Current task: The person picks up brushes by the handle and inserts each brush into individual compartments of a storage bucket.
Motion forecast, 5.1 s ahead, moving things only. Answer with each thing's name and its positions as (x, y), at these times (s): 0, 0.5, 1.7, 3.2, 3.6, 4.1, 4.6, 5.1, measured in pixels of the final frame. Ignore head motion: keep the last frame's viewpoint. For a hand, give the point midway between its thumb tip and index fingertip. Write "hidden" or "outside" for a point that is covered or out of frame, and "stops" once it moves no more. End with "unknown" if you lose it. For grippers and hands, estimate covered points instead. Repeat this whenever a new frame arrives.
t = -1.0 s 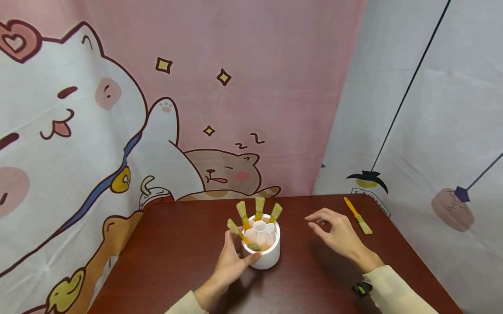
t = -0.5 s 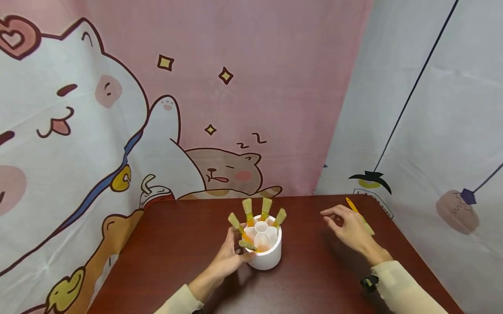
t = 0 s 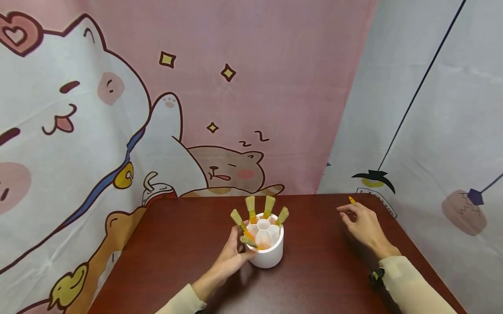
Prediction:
orange-handled brush: (353, 201) (353, 201) (361, 214) (340, 207) (329, 207) (322, 209) (321, 213) (319, 222)
right hand: (346, 213) (356, 213) (370, 215) (349, 205) (340, 202) (334, 203) (328, 203) (323, 207)

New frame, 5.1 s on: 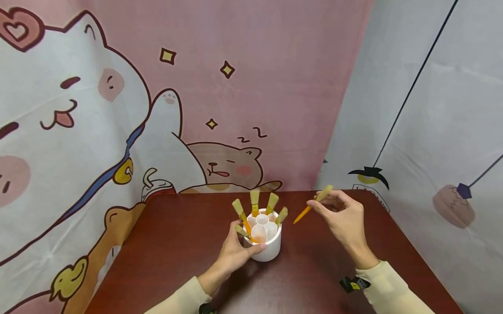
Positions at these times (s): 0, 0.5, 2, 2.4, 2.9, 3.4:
orange-handled brush: (313, 204) (301, 212) (271, 233) stops
right hand: (319, 202) (309, 209) (278, 229) (275, 232) (275, 234) (276, 237)

